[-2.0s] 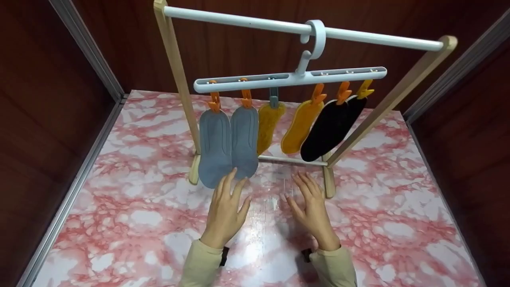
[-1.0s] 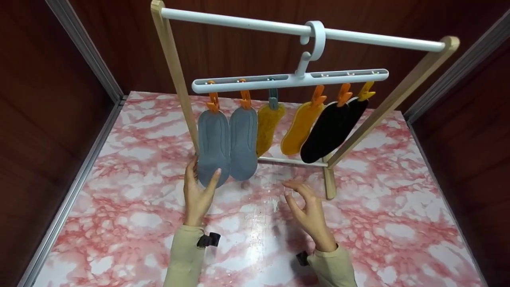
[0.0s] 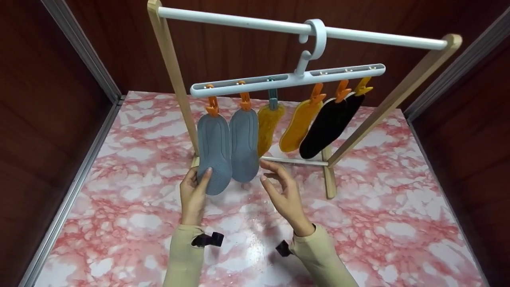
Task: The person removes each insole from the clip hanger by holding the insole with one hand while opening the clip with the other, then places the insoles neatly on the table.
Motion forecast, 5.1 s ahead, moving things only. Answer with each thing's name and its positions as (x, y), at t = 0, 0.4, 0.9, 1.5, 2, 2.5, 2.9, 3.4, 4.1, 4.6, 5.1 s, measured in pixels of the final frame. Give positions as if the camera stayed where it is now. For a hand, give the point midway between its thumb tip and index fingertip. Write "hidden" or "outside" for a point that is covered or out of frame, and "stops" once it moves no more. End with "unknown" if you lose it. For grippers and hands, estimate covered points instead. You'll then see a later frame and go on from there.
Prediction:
gray insole: (214, 154) (213, 155) (214, 159) (216, 160) (214, 162) (214, 161) (212, 162) (204, 166) (206, 178) (211, 186) (216, 192)
left hand: (215, 165) (213, 167) (215, 171) (216, 172) (215, 172) (214, 172) (210, 174) (203, 179) (207, 187) (211, 193) (216, 197)
right hand: (265, 168) (248, 151) (230, 129) (220, 111) (215, 109) (216, 106) (217, 102) (214, 103) (215, 108) (214, 112) (219, 119)

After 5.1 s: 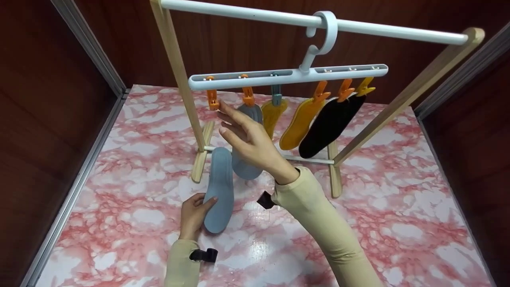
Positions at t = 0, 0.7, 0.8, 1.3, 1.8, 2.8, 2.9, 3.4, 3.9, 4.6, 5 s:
gray insole: (220, 190) (223, 197) (223, 198) (223, 197) (224, 212) stops
gray insole: (244, 162) (244, 162) (244, 162) (244, 162) (246, 145) (241, 146) (238, 148) (236, 148) (234, 150) (230, 156) (224, 162)
left hand: (220, 194) (220, 200) (219, 200) (220, 191) (240, 167) (238, 162) (237, 163) (234, 165) (232, 165) (228, 174) (224, 178)
right hand: (226, 115) (228, 121) (230, 120) (245, 122) (267, 116) (256, 100) (253, 99) (248, 96) (249, 92) (246, 93) (244, 94)

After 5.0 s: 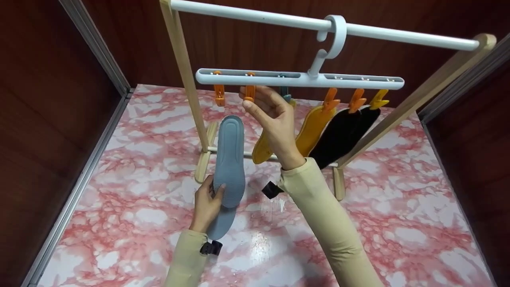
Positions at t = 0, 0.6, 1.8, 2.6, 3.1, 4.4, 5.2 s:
gray insole: (230, 161) (227, 177) (229, 193) (230, 194) (234, 183) stops
yellow insole: (263, 145) (263, 145) (263, 145) (263, 145) (263, 145) (278, 139) (277, 140)
left hand: (228, 178) (221, 188) (221, 198) (218, 200) (246, 174) (260, 158) (258, 159)
right hand: (252, 93) (255, 99) (266, 114) (287, 121) (295, 121) (298, 103) (292, 97)

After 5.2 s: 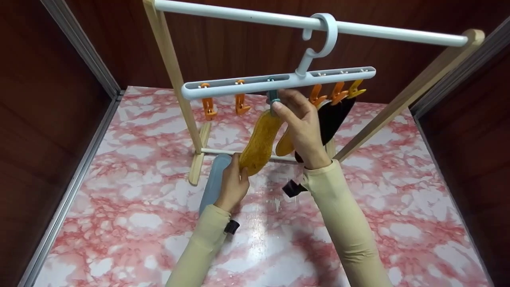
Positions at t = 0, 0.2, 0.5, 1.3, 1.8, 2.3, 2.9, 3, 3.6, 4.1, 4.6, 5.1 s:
yellow insole: (261, 143) (261, 143) (259, 144) (246, 158) (249, 169) (256, 181) (263, 190) (263, 192) (264, 197) (263, 197) (264, 203) (264, 203)
left hand: (250, 159) (249, 160) (247, 161) (242, 174) (241, 179) (251, 188) (259, 202) (259, 205) (255, 213) (251, 207) (268, 168) (281, 147)
right hand: (279, 97) (279, 95) (278, 92) (275, 92) (277, 93) (282, 100) (295, 106) (297, 107) (313, 108) (323, 107) (326, 100) (321, 100)

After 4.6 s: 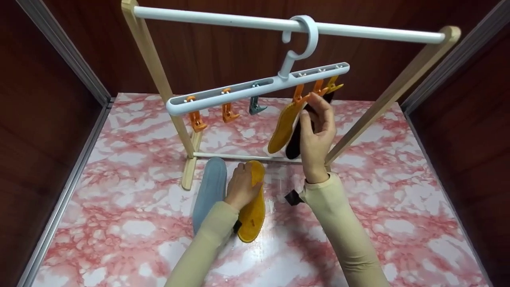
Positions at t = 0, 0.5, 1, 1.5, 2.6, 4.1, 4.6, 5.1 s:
yellow insole: (284, 128) (284, 128) (280, 135) (273, 139) (270, 154) (252, 196) (251, 201) (252, 201)
left hand: (261, 170) (272, 149) (275, 147) (265, 153) (263, 169) (252, 201) (251, 208) (247, 208)
right hand: (312, 101) (308, 101) (306, 103) (303, 99) (300, 92) (305, 100) (309, 103) (316, 104)

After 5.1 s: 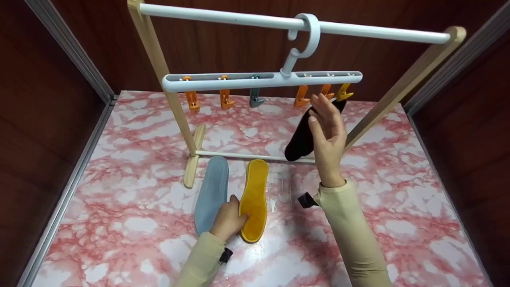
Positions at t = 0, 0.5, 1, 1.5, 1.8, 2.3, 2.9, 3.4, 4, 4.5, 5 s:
yellow insole: (254, 200) (255, 200) (254, 177) stops
black insole: (301, 136) (301, 136) (301, 136) (301, 136) (311, 130) (309, 136) (307, 142) (302, 147) (303, 156) (293, 170) (289, 185)
left hand: (249, 207) (252, 191) (276, 163) (293, 144) (296, 144) (296, 150) (291, 155) (286, 160) (289, 166) (284, 180) (287, 195)
right hand: (320, 105) (330, 107) (340, 107) (339, 106) (339, 106) (337, 102) (334, 92) (331, 92) (333, 92) (327, 94) (329, 99)

